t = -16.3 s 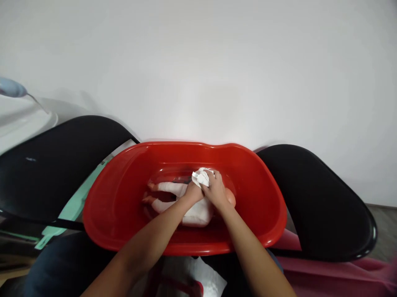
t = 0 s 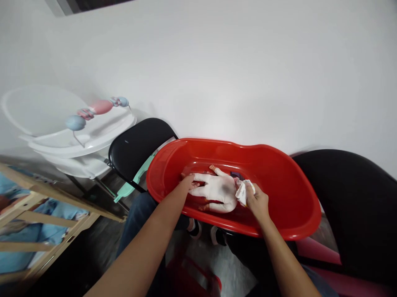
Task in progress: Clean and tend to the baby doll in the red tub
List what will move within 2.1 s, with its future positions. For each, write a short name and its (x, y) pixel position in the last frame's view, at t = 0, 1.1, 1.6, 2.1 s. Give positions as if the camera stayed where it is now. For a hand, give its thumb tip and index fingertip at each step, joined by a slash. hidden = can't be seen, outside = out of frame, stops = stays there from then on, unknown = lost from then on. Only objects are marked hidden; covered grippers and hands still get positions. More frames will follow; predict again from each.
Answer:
white washcloth: (244, 191) (240, 173) (235, 182) (248, 177)
right hand: (247, 182)/(244, 187) (245, 174)/(243, 171) (236, 176)/(237, 183) (252, 173)/(245, 176)

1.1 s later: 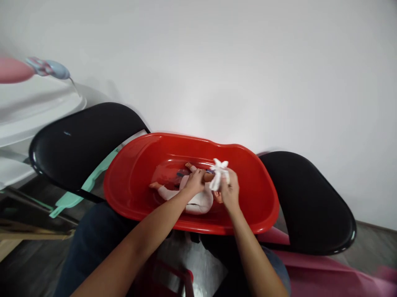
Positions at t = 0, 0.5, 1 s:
white washcloth: (219, 174) (212, 182) (225, 177)
right hand: (224, 176)/(221, 171) (214, 176)/(213, 182) (229, 174)/(221, 175)

